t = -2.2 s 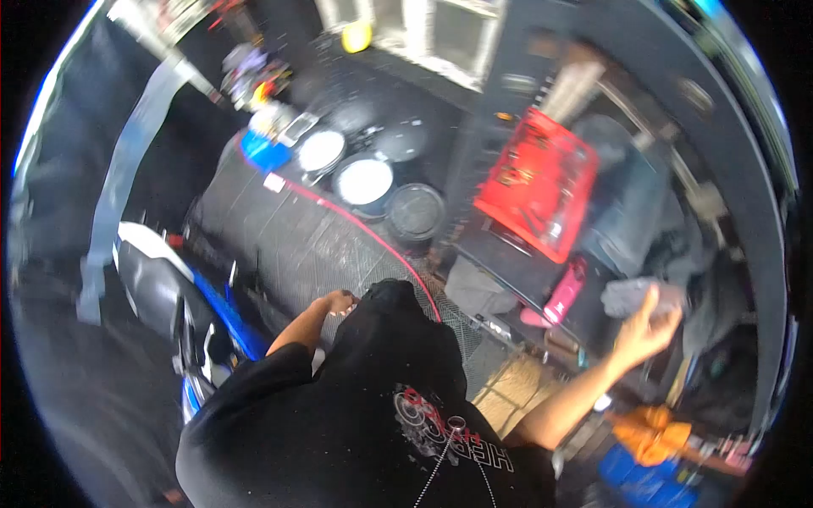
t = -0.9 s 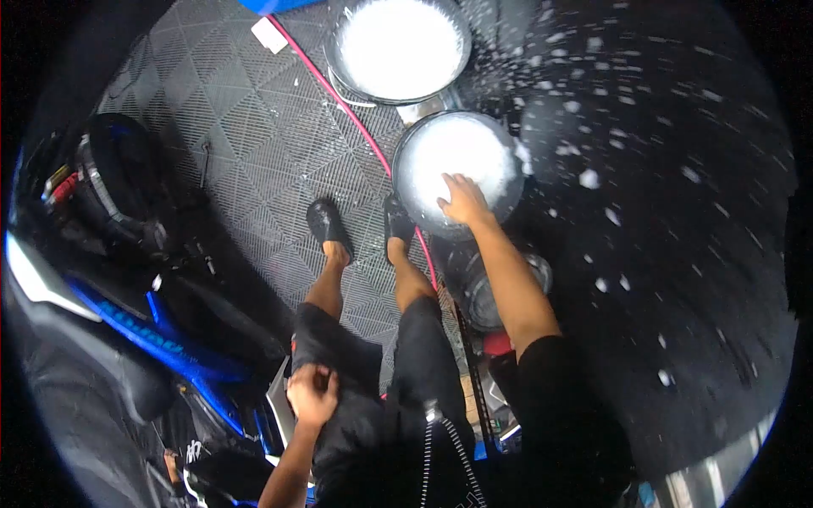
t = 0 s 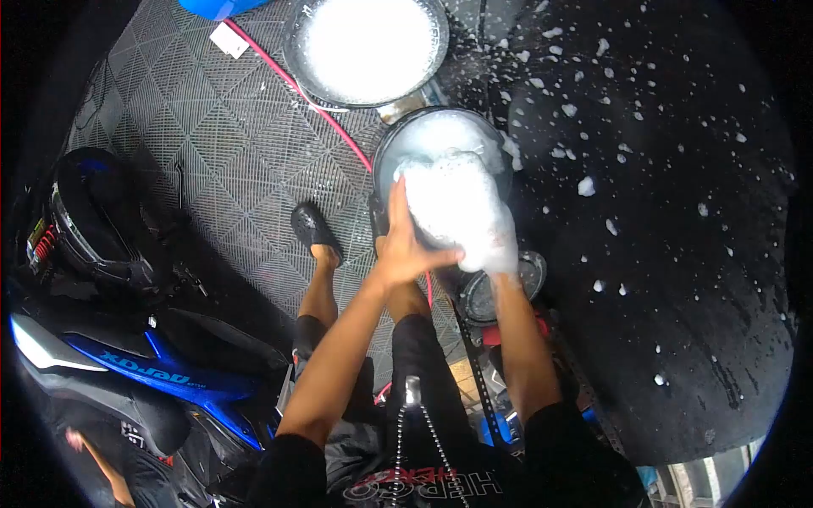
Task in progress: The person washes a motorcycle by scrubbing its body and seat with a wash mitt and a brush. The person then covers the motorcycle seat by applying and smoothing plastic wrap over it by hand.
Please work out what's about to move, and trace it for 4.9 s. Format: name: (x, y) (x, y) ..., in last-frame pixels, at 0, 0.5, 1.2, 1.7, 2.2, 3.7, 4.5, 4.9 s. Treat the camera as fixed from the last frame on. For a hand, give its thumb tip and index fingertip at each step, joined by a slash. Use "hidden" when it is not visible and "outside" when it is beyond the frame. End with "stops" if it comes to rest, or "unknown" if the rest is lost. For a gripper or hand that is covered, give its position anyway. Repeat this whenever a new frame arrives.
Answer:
gray and white shaggy wash mitt: (451, 203) (425, 166) (408, 211) (468, 206) (480, 204) (93, 429) (92, 407) (142, 435)
left hand: (446, 241)/(409, 187) (432, 184)/(426, 168) (391, 188)/(406, 183) (442, 198)/(449, 186) (454, 191)/(457, 183) (76, 420)/(80, 416) (89, 403)/(87, 401) (125, 429)/(135, 418)
right hand: (462, 225)/(468, 208) (441, 148)/(443, 152) (471, 197)/(466, 187) (470, 197)/(467, 188) (469, 191)/(470, 180) unknown

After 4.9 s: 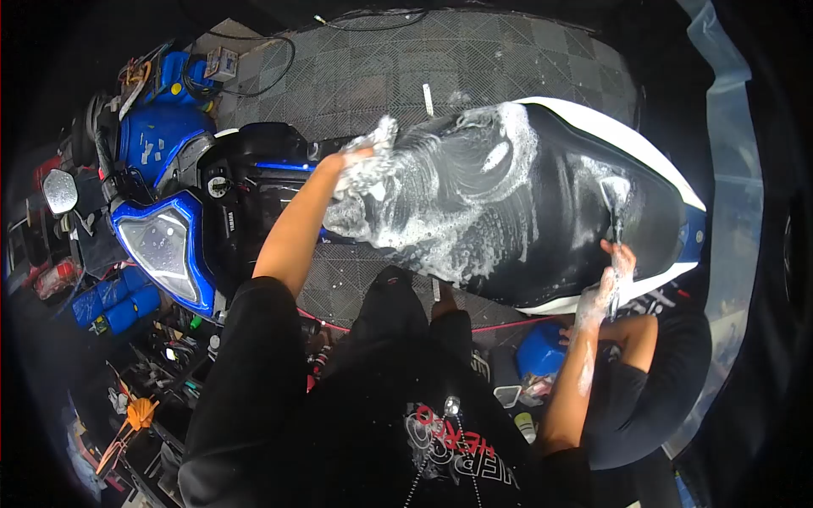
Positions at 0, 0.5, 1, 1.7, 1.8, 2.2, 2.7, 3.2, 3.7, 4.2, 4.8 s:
gray and white shaggy wash mitt: (366, 163) (334, 203) (501, 233) (591, 185) (599, 188) (666, 251) (552, 274) (683, 246) (572, 106) (598, 107) (420, 116)
black detailing brush: (616, 231) (613, 234) (654, 291) (639, 343) (650, 341) (634, 353) (563, 365) (582, 371) (609, 367) (631, 274) (626, 271)
left hand: (396, 153)/(390, 161) (319, 201)/(338, 186) (497, 258)/(492, 237) (590, 224)/(611, 182) (597, 225)/(617, 188) (654, 281)/(682, 266) (524, 315)/(543, 307) (676, 280)/(695, 263) (597, 119)/(581, 110) (611, 132)/(595, 114) (451, 104)/(437, 118)
right hand: (610, 269)/(615, 243) (603, 271)/(609, 246) (652, 301)/(654, 295) (641, 350)/(646, 344) (636, 356)/(642, 350) (631, 360)/(633, 358) (560, 364)/(564, 362) (579, 383)/(579, 382) (602, 383)/(604, 377) (627, 250)/(638, 244) (629, 250)/(645, 240)

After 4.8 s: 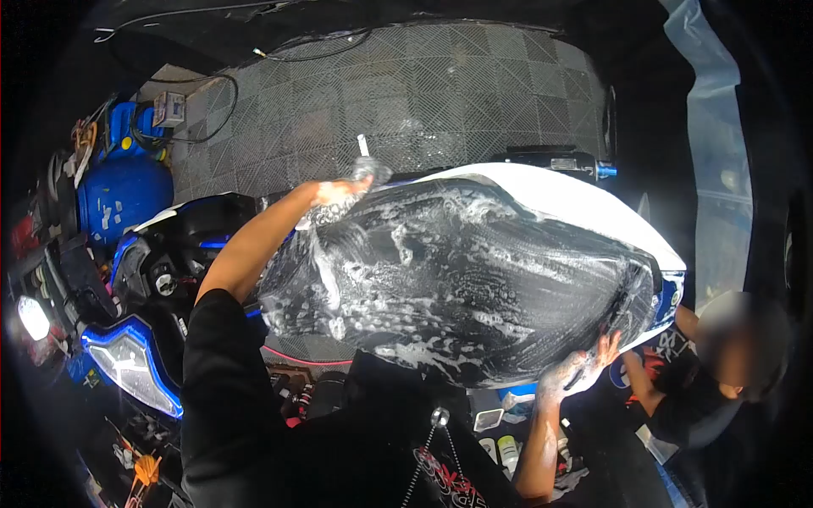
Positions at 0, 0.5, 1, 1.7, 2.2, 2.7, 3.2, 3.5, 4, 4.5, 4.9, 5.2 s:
gray and white shaggy wash mitt: (349, 190) (350, 183) (327, 198) (242, 236) (263, 216) (386, 401) (365, 432) (329, 464) (260, 485) (161, 386) (132, 315) (126, 315)
black detailing brush: (578, 373) (578, 374) hidden hidden (573, 380) (572, 469) (518, 483) (502, 443) (359, 477) (175, 445) (127, 393) (115, 378)
left hand: (380, 178)/(372, 183) (369, 175)/(371, 183) (333, 187)/(335, 194) (271, 229)/(257, 220) (250, 219)/(255, 204) (355, 410)/(364, 375) (344, 438)/(355, 422) (316, 467)/(320, 464) (262, 497)/(248, 481) (163, 390)/(166, 380) (135, 317)/(128, 302) (136, 328)/(125, 306)
right hand: (584, 352)/(605, 334) (585, 355)/(605, 335) (590, 353)/(615, 337) (589, 352)/(613, 332) (581, 361)/(596, 344) (558, 476)/(568, 471) (517, 483)/(521, 478) (505, 446)/(505, 439) (360, 482)/(359, 474) (176, 449)/(175, 444) (127, 395)/(126, 390) (115, 379)/(114, 376)

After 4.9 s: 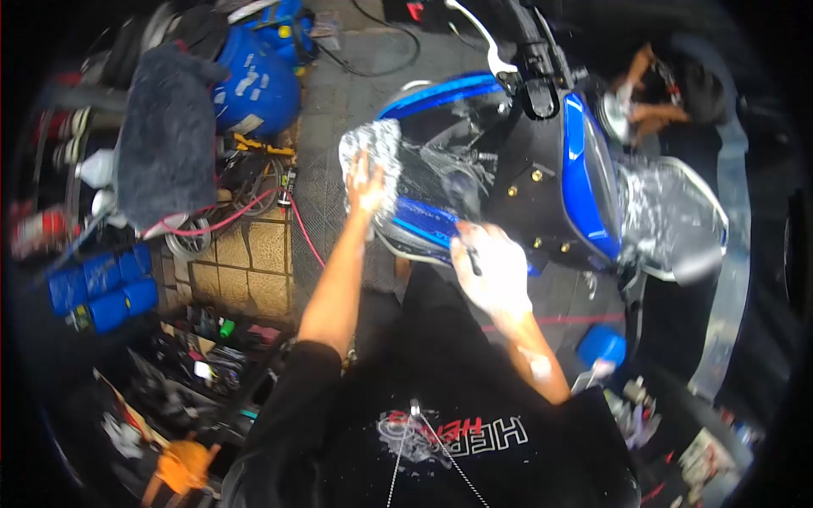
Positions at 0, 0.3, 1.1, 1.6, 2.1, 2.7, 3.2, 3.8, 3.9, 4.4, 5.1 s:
gray and white shaggy wash mitt: (371, 168) (388, 155) (421, 162) (487, 160) (445, 147) (587, 149) (605, 207) (486, 136) (477, 135) outside outside
black detailing brush: (466, 244) (439, 210) (461, 226) (557, 266) (580, 319) (657, 273) (669, 264) (651, 109) (646, 92) outside outside
left hand: (389, 169)/(369, 149) (407, 178)/(404, 141) (400, 199)/(432, 183) (472, 144)/(475, 130) (436, 140)/(441, 127) (622, 187)/(609, 138) (624, 238)/(608, 217) (488, 119)/(464, 110) (461, 125)/(452, 125) outside outside
right hand: (464, 247)/(467, 236) (438, 213)/(444, 204) (459, 248)/(464, 249) (531, 281)/(535, 276) (583, 332)/(582, 336) (671, 276)/(662, 272) (681, 258)/(672, 258) (662, 111)/(652, 109) (656, 89)/(644, 87) (651, 4)/outside outside

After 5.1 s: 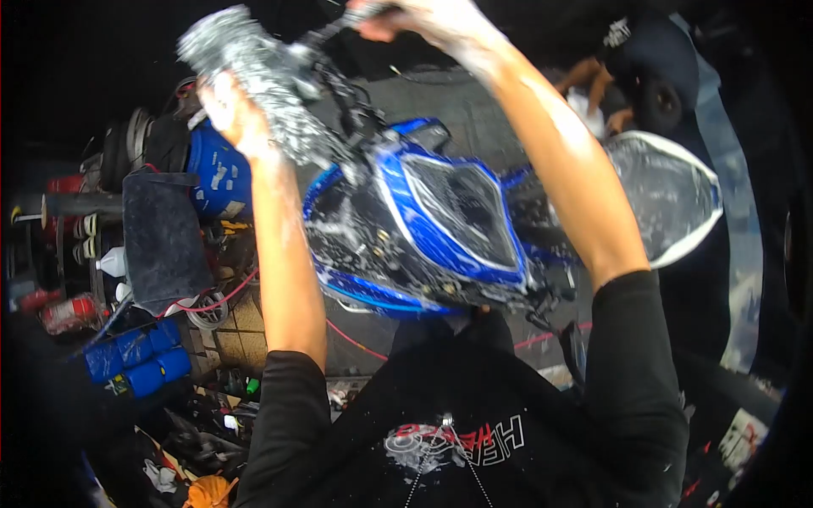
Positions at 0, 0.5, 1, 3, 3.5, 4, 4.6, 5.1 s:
gray and white shaggy wash mitt: (260, 86) (409, 326) (561, 350) hidden (460, 274) (486, 260) (546, 252) (651, 267)
black detailing brush: (349, 19) (624, 283) (624, 358) hidden hidden hidden hidden (673, 287)
left hand: (236, 79)/(233, 63) (384, 330)/(401, 294) (540, 351)/(563, 336) unknown
right hand: outside/(349, 15) (660, 262)/(644, 269) (647, 342)/(636, 342) unknown

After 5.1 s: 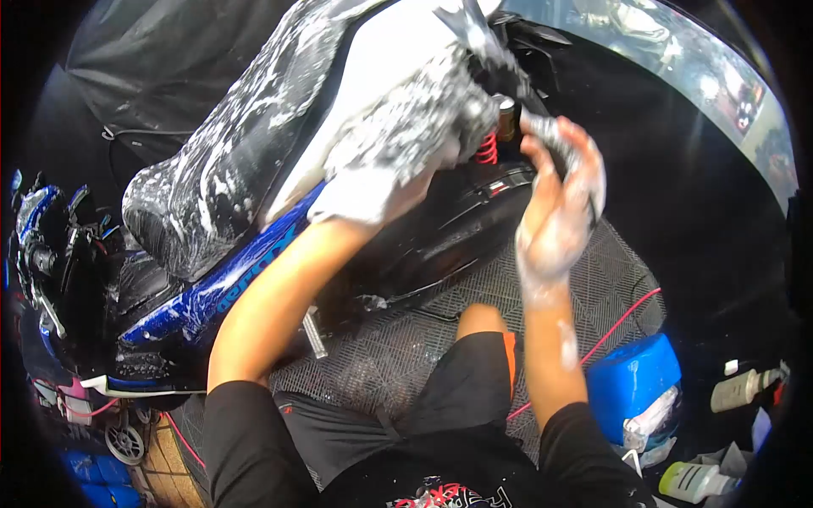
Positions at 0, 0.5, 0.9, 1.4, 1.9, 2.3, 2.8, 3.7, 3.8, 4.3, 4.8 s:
gray and white shaggy wash mitt: (406, 133) (420, 2) (400, 20) outside (484, 71) (482, 95) (377, 211) (235, 248) (198, 273) (122, 342) (162, 344)
black detailing brush: (523, 95) outside (194, 22) (253, 70) (251, 73) (248, 68) (228, 73) (134, 291) (149, 380) (200, 480) (221, 469)
left hand: (434, 149)/(440, 133) outside outside (253, 82)/(267, 74) (254, 85)/(260, 69) (252, 83)/(259, 74) (229, 85)/(240, 76) (150, 301)/(137, 284) (153, 371)/(149, 362) (191, 468)/(195, 462) (221, 464)/(220, 462)
right hand: (586, 177)/(569, 125) (362, 87)/(377, 38) (311, 33)/outside outside (466, 60)/(470, 40) (467, 99)/(460, 86) (413, 201)/(376, 182) (237, 280)/(231, 264) (206, 297)/(199, 294) (118, 346)/(105, 342) (169, 354)/(163, 342)

